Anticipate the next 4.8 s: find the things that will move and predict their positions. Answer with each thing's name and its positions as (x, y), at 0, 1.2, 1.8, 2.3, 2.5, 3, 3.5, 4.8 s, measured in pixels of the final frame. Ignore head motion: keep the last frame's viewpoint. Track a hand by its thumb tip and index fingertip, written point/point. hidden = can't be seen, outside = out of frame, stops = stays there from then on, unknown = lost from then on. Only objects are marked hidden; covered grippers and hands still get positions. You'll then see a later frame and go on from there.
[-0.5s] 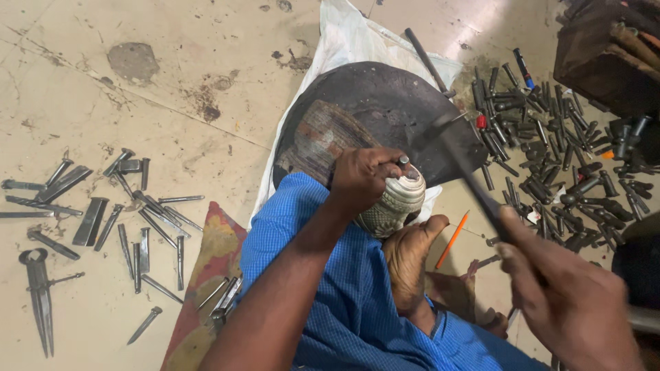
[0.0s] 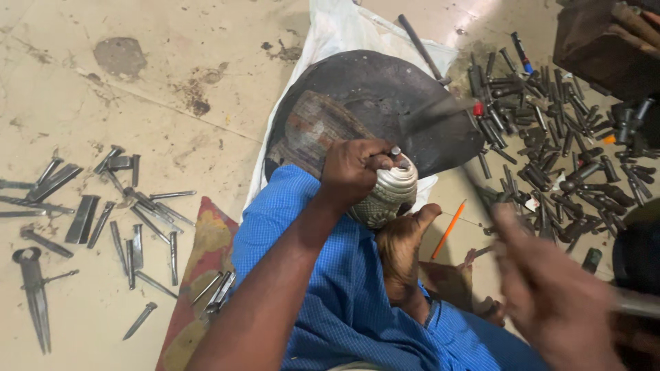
black-handled hammer: (475, 188) (468, 208) (439, 207) (478, 213) (465, 213) (447, 216) (443, 224) (447, 227)
small steel punch: (394, 154) (389, 158) (385, 164) (384, 164) (384, 165) (381, 166) (378, 166) (386, 168)
left hand: (391, 152)/(397, 152) (382, 161)/(387, 155) (381, 165)/(384, 156) (380, 169)/(383, 157) (382, 171)/(383, 157) (378, 171)/(380, 158) (375, 173)/(375, 159) (371, 177)/(381, 163)
right hand: (497, 253)/(502, 217) (489, 260)/(492, 235) (479, 268)/(482, 244) (478, 258)/(487, 227) (474, 260)/(483, 234) (470, 261)/(476, 238) (465, 265)/(470, 246) (457, 266)/(466, 246)

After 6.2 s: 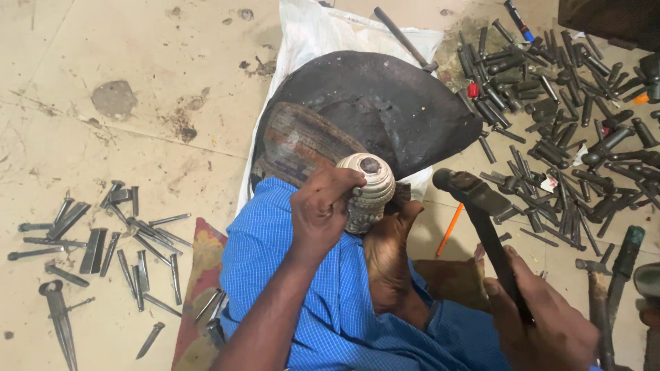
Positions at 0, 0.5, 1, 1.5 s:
black-handled hammer: (490, 240) (453, 188) (407, 166) (463, 214)
small steel punch: hidden (314, 171) (336, 154) (358, 137)
embossed silver vessel: (366, 192) (363, 191) (377, 195) (375, 205)
left hand: (348, 184)/(359, 175) (320, 166)/(321, 159) (356, 149)/(365, 151) (373, 142)/(372, 140)
right hand: (490, 280)/(515, 246) (433, 211)/(432, 200) (400, 188)/(400, 177) (450, 250)/(448, 235)

